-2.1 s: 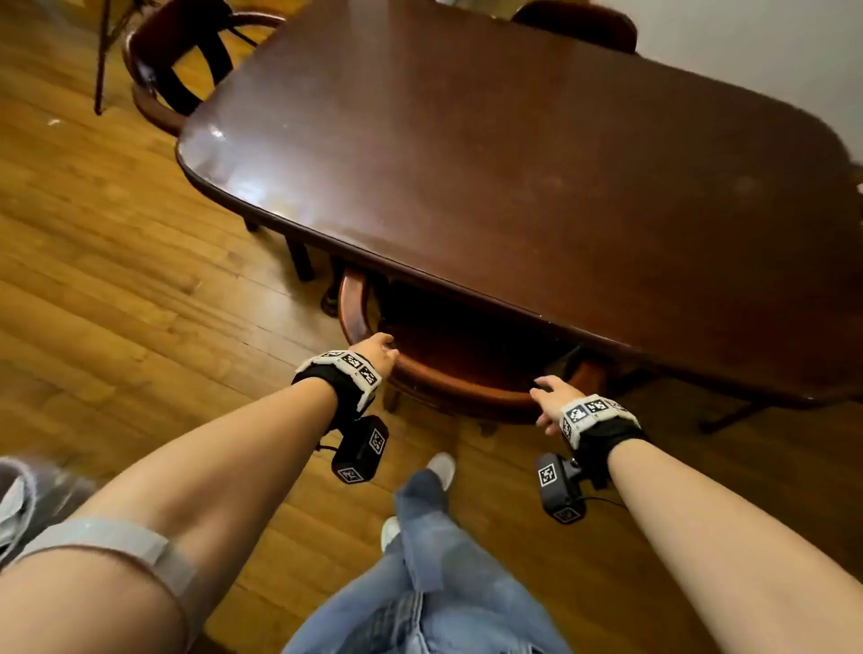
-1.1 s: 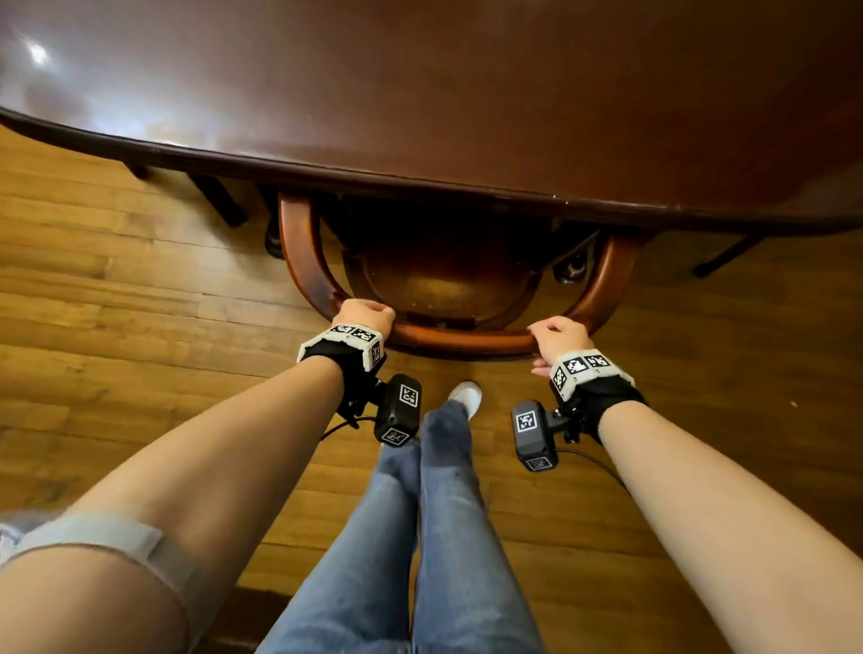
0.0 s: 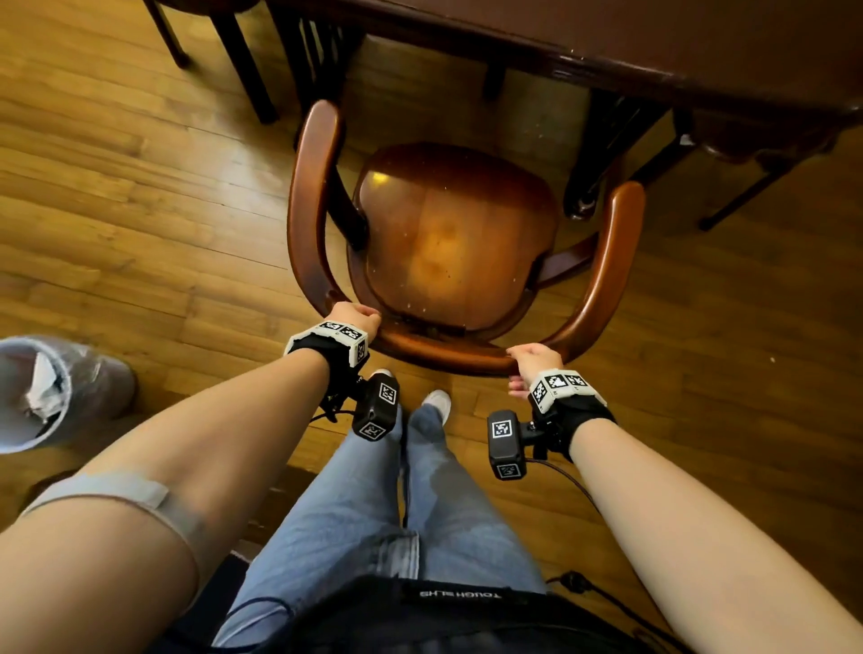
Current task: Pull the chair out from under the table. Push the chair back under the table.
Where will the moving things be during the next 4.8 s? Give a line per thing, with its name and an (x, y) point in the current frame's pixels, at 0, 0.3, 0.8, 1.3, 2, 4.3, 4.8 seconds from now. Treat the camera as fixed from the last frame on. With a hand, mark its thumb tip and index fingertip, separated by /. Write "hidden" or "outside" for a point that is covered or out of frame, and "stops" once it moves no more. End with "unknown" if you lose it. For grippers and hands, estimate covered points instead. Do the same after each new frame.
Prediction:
wooden armchair with curved back: (456, 240) (452, 244) (495, 268) stops
wooden armchair with curved back: (218, 16) (218, 16) (218, 16) (218, 16) (218, 16) outside outside
left hand: (380, 315)/(386, 318) (376, 304)/(371, 300) (150, 229)/(156, 228) outside outside unknown
right hand: (510, 349)/(504, 353) (517, 334)/(518, 345) (277, 188)/(284, 204) outside/(13, 87) outside outside outside

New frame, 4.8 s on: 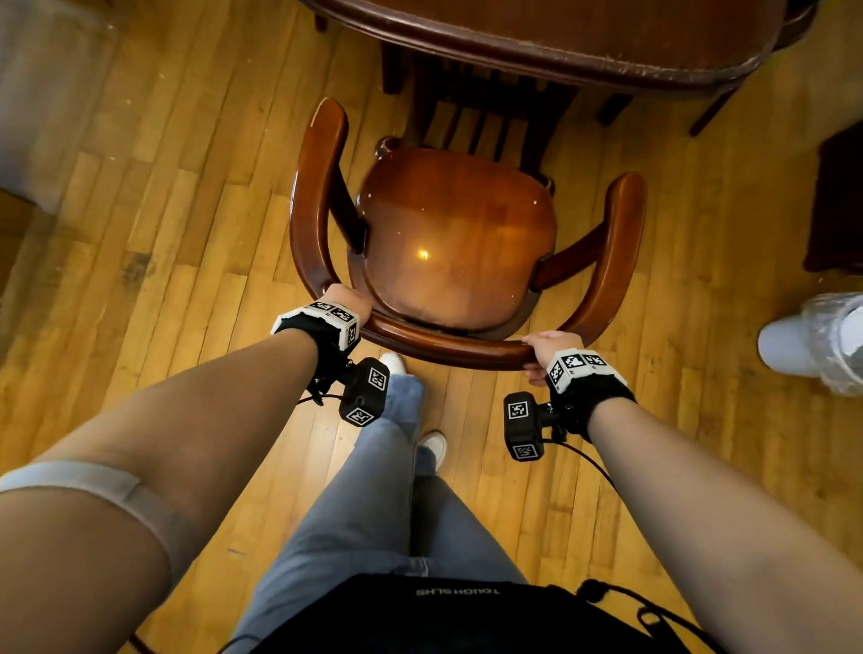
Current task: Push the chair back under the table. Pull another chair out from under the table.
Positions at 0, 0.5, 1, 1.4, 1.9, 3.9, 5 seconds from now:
wooden armchair with curved back: (456, 240) (452, 285) (423, 288) stops
right hand: (525, 337)/(523, 339) (528, 415)/(521, 419) (364, 298)/(371, 304) (126, 169)/(148, 169) outside outside outside

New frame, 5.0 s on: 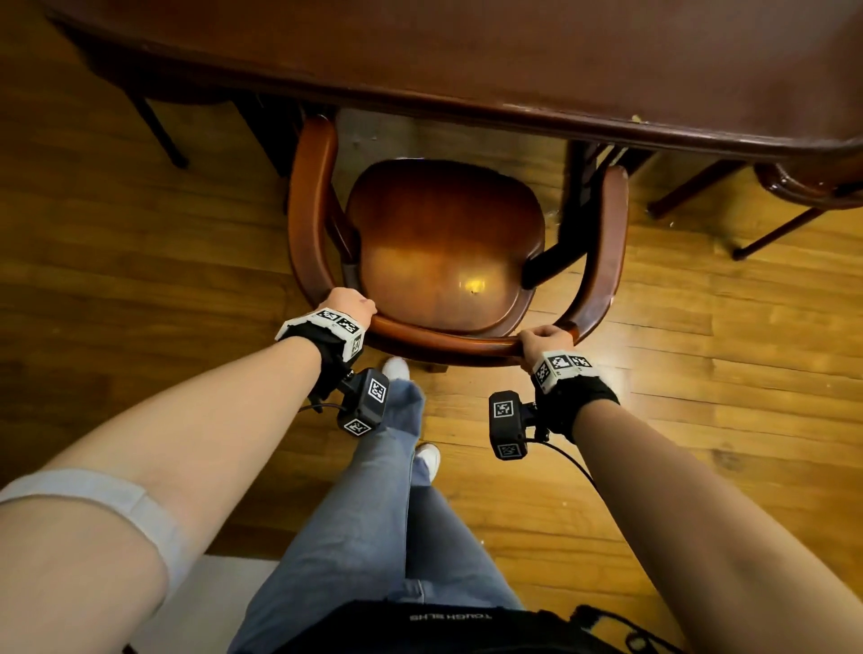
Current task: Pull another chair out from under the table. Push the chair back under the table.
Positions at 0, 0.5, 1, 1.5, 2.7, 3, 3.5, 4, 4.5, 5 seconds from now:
wooden armchair with curved back: (445, 247) (444, 293) (375, 322) (375, 322) (375, 322) (375, 322) (375, 322) (375, 322) hidden hidden
wooden armchair with curved back: (162, 84) (162, 84) (162, 84) (162, 84) (162, 84) (162, 84) (162, 84) (185, 18) (175, 2) outside
left hand: (372, 304)/(370, 313) (357, 379)/(365, 384) (165, 321)/(172, 302) outside outside outside outside outside outside outside
right hand: (521, 333)/(518, 338) (522, 407)/(516, 414) (329, 306)/(336, 312) outside outside outside outside outside outside outside

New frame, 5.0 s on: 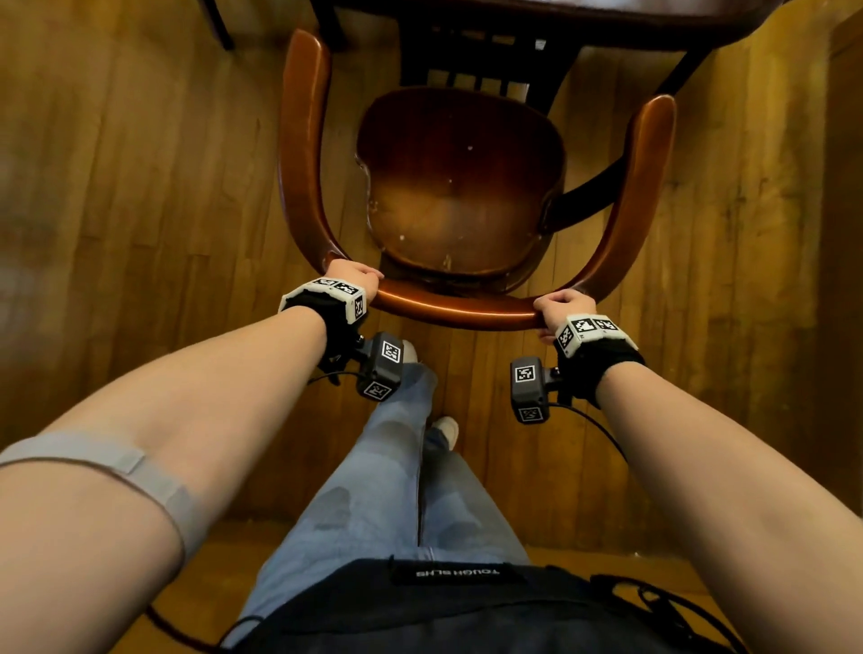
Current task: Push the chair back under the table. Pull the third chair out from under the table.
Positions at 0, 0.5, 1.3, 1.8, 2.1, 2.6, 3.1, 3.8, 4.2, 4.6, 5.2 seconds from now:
wooden armchair with curved back: (462, 183) (453, 246) (383, 216) stops
left hand: (370, 274)/(384, 275) (355, 382)/(363, 375) outside outside outside outside outside outside outside outside outside
right hand: (538, 301)/(536, 302) (525, 405)/(524, 406) (202, 222)/(223, 224) (11, 68)/(46, 60) outside outside outside outside outside outside outside

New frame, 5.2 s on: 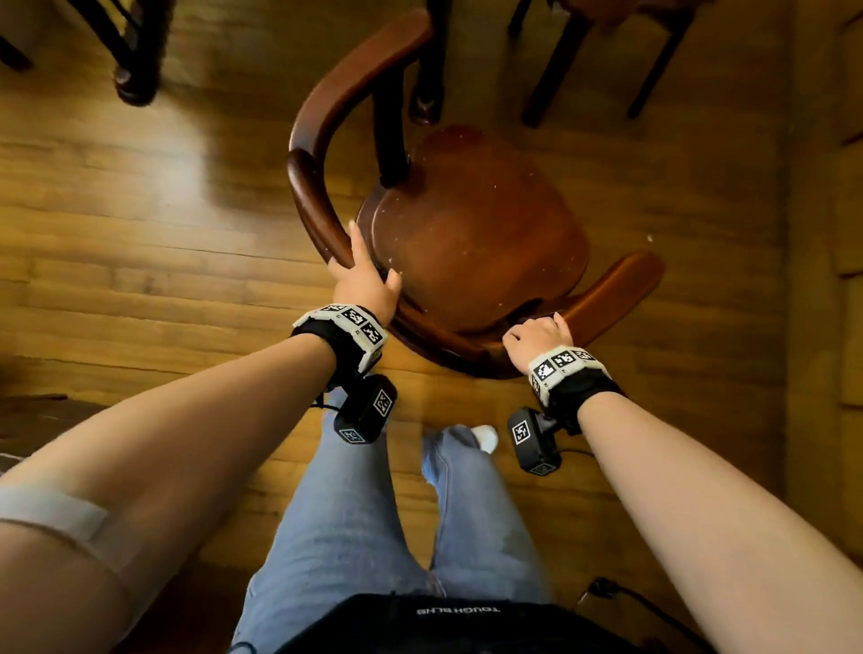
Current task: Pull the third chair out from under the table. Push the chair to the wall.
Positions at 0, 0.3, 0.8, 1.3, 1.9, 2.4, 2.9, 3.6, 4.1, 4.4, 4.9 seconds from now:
wooden armchair with curved back: (475, 229) (588, 276) (715, 335) (731, 303) (798, 290) outside outside outside hidden hidden hidden
left hand: (394, 267)/(350, 222) (527, 292)/(504, 232) (667, 348)/(674, 284) (672, 237)/(673, 217) (734, 242)/(723, 226) outside outside (719, 23)/(692, 30) (185, 18)/(167, 17) (3, 68)/outside outside
right hand: (514, 328)/(509, 341) (606, 387)/(593, 393) (692, 454)/(675, 460) (688, 408)/(672, 424) (730, 367)/(709, 387) outside outside (806, 106)/(779, 126) outside outside outside

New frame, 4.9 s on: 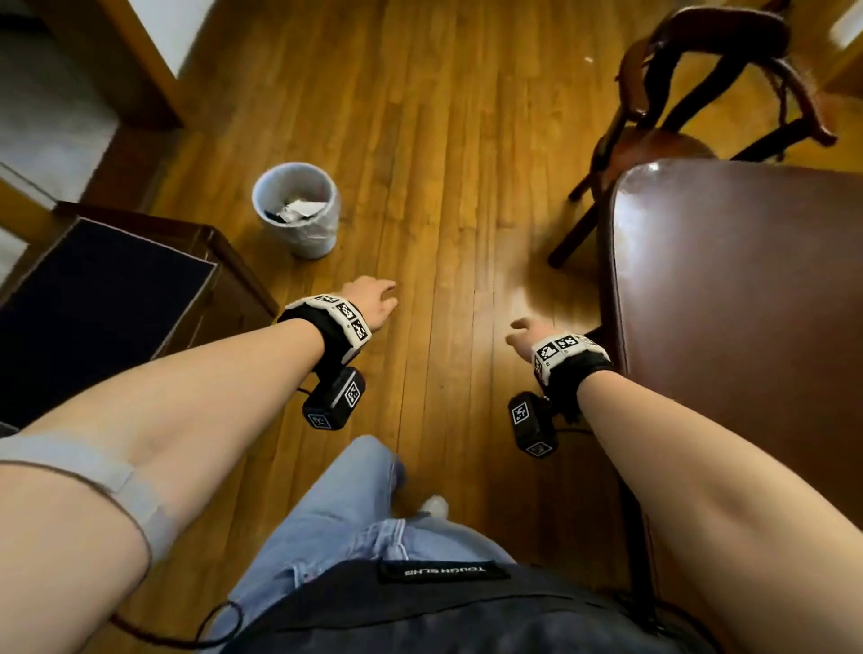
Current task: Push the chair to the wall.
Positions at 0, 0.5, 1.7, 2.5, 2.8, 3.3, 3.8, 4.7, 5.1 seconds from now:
wooden armchair with curved back: (658, 151) (658, 151) (658, 151) (678, 152) (669, 156) (609, 159) (521, 179) (481, 169) (474, 184)
left hand: (394, 299)/(390, 281) (428, 83)/(425, 75) outside (695, 32)/(694, 32) (681, 35)/(673, 45) (621, 38)/(613, 44) (545, 49)/(547, 58) (552, 47)/(568, 77) (546, 66)/(556, 92)
right hand: (511, 338)/(515, 324) (520, 134)/(521, 139) (662, 46)/(660, 64) (650, 53)/(641, 65) (638, 61)/(627, 74) (571, 62)/(561, 75) (481, 74)/(474, 87) (493, 46)/(469, 63) (486, 64)/(469, 69)

